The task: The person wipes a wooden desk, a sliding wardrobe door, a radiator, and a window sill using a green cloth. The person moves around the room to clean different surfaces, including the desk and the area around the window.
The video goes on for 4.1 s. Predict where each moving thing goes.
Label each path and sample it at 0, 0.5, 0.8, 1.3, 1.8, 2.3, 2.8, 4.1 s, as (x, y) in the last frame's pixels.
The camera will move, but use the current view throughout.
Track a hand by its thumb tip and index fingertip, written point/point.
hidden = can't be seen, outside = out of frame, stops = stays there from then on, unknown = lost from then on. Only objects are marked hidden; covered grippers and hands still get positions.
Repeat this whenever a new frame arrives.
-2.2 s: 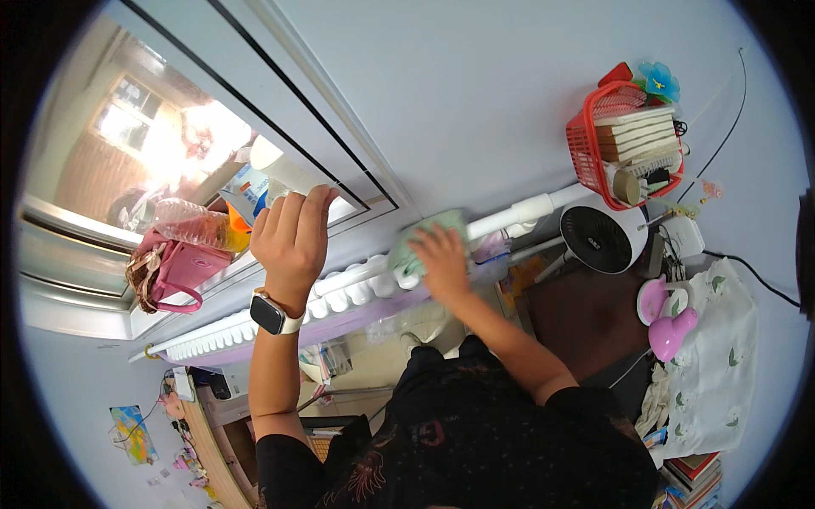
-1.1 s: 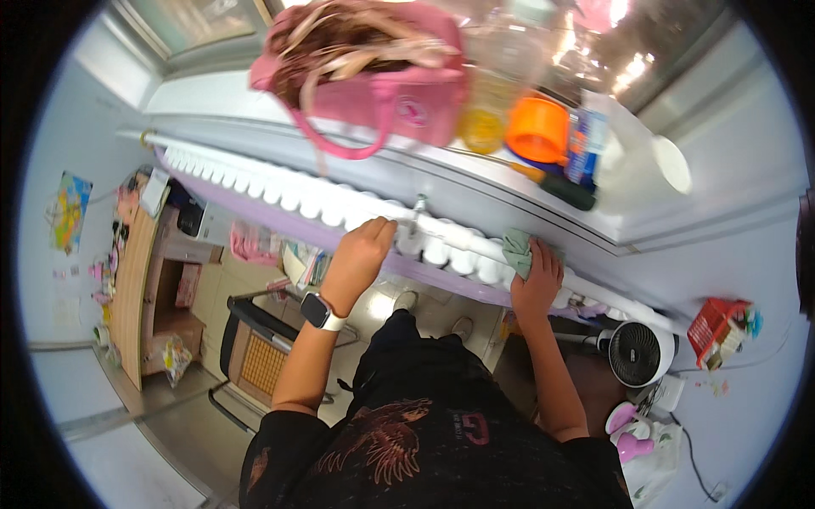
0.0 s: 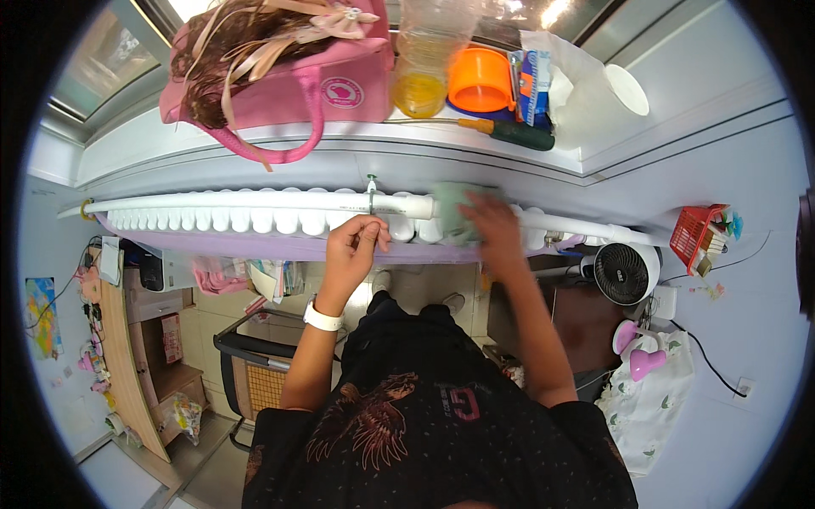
green cloth: (461, 210) (492, 229) (520, 247) (474, 242) (598, 225) (577, 220) (512, 217) (388, 207)
left hand: (379, 223)/(386, 231) (420, 244)/(421, 249) (429, 244)/(433, 245) (448, 234)/(448, 237) (476, 193)/(469, 195) (456, 193)/(453, 197) (462, 210)/(464, 206) (358, 303)/(361, 298)
right hand: (488, 235)/(462, 206) (484, 261)/(481, 232) (523, 262)/(521, 237) (483, 258)/(480, 233) (584, 236)/(608, 230) (575, 233)/(577, 212) (513, 238)/(512, 210) (375, 243)/(367, 199)

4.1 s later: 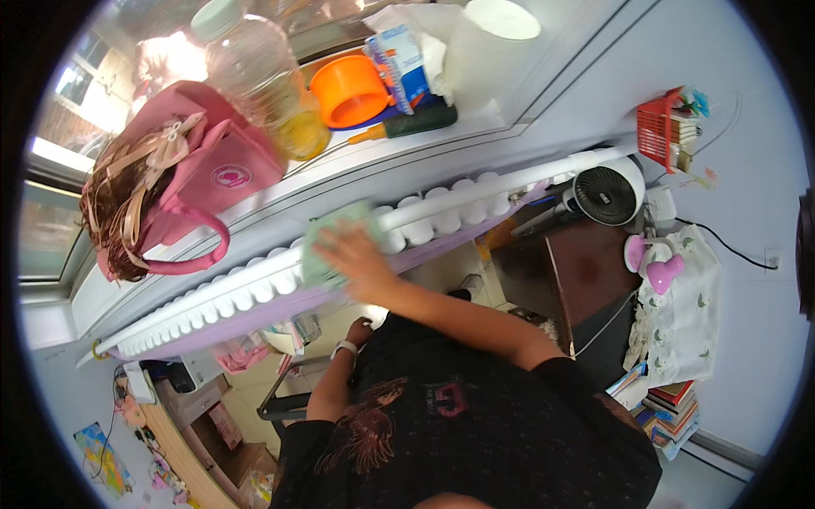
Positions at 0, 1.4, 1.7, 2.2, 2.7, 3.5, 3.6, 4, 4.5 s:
green cloth: (339, 243) outside (557, 87) (629, 10) (583, 10) (563, 136) (578, 148) (504, 176) (485, 185)
left hand: (369, 328)/(371, 322) (408, 305)/(406, 304) (404, 303)/(402, 302) (398, 297)/(397, 294) (398, 296)/(398, 292) (399, 302)/(399, 300) stops

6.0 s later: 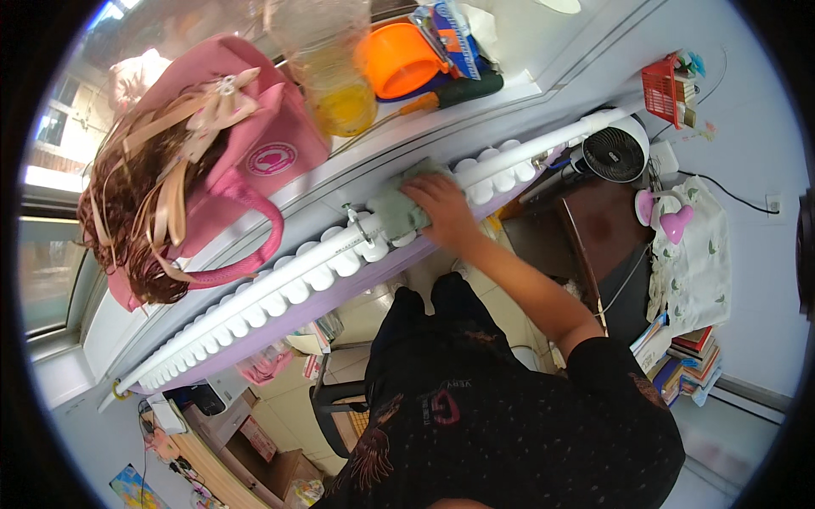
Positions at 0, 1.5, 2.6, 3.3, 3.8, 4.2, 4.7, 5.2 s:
green cloth: (407, 200) (306, 266) (323, 259) (323, 252) (201, 326) (251, 294) (195, 330) (243, 297)
left hand: (379, 384)/(368, 380) (396, 391)/(390, 385) (359, 370)/(359, 368) (343, 390)/(342, 382) (324, 408)/(321, 400) (325, 397)/(325, 389) (345, 416)/(347, 412) (327, 410)/(325, 407)
right hand: (420, 221)/(404, 189) (329, 271)/(293, 250) (348, 278)/(314, 257) (349, 261)/(310, 227) (211, 340)/(184, 313) (257, 305)/(234, 276) (196, 343)/(178, 323) (250, 312)/(231, 281)

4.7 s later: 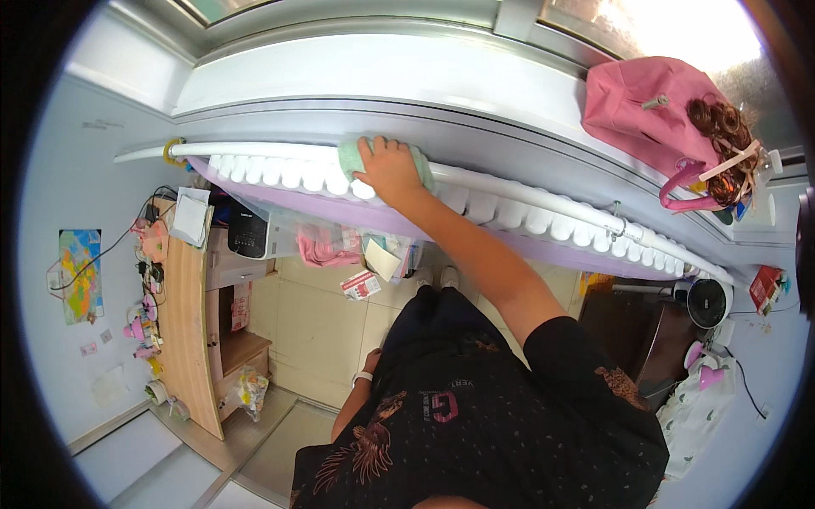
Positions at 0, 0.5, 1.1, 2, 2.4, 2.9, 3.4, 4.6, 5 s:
green cloth: (377, 165) (487, 185) (299, 150) (304, 152) (378, 159) (200, 148) (248, 146) (106, 88) (101, 83)
left hand: (381, 350)/(382, 348) (372, 333)/(370, 329) (314, 341)/(317, 336) (245, 254)/(235, 241) (212, 159)/(209, 130) (196, 156)/(188, 134) (186, 155)/(183, 137) (187, 159)/(187, 137) (190, 161)/(189, 136)
right hand: (361, 177)/(366, 144) (477, 200)/(489, 163) (301, 165)/(307, 135) (310, 169)/(310, 137) (377, 171)/(389, 139) (202, 159)/(199, 136) (247, 158)/(247, 130) (114, 96)/(103, 96) (110, 98)/(104, 94)

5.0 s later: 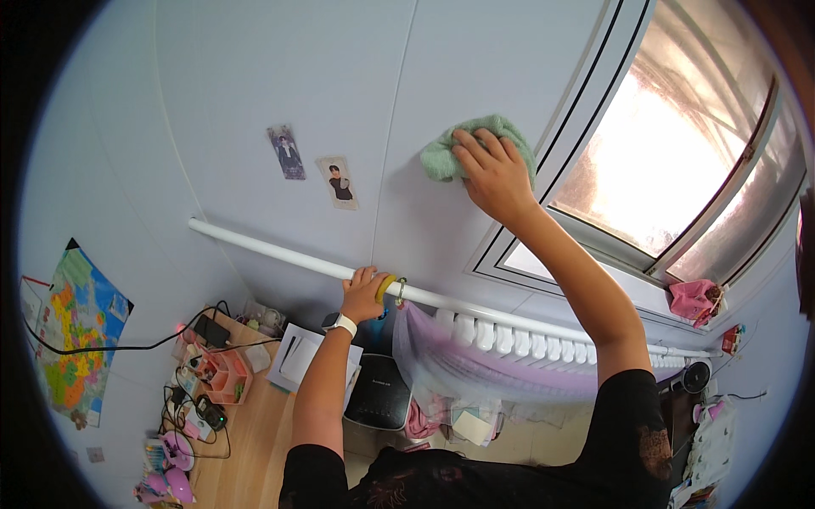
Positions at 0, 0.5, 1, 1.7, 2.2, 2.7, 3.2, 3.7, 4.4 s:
green cloth: (474, 149) (475, 172) (469, 184) (496, 192) (517, 195) (547, 263) (447, 332) (333, 478) (302, 436)
left hand: (376, 306)/(387, 278) (375, 304)/(387, 278) (376, 305)/(387, 278) (373, 302)/(383, 278) (372, 302)/(378, 275) (369, 303)/(381, 274) (343, 463)/(334, 437) (320, 505)/(281, 482) outside/(246, 502)
right hand: (465, 180)/(456, 163) (469, 187)/(459, 173) (467, 198)/(453, 183) (504, 209)/(491, 197) (523, 218)/(515, 196) (538, 270)/(548, 261) (441, 352)/(446, 332) (334, 490)/(317, 479) (306, 454)/(291, 436)

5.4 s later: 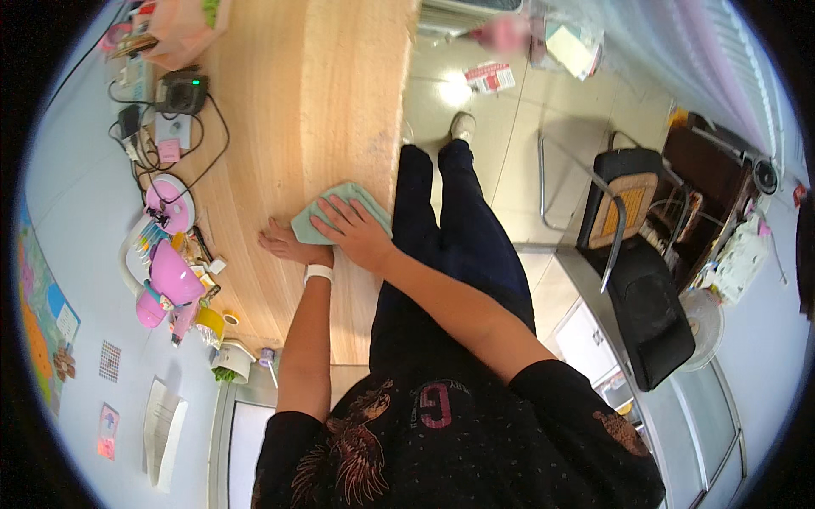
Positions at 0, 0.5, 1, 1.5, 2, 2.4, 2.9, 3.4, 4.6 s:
green cloth: (339, 214) (329, 173) (326, 176) (320, 116) (302, 88) (366, 166) (346, 241) (331, 249) (294, 233)
left hand: (306, 214)/(271, 218) (297, 219)/(267, 221) (303, 229)/(274, 226) (308, 227)/(278, 221) (306, 226)/(278, 220) (321, 254)/(292, 248) (326, 260)/(282, 278) (325, 257)/(287, 276) (307, 228)/(286, 213)
right hand: (332, 230)/(311, 212) (328, 209)/(304, 178) (333, 205)/(307, 174) (338, 147)/(304, 117) (312, 119)/(292, 79) (388, 184)/(348, 165) (362, 259)/(333, 235) (342, 268)/(317, 237) (450, 255)/(439, 246)

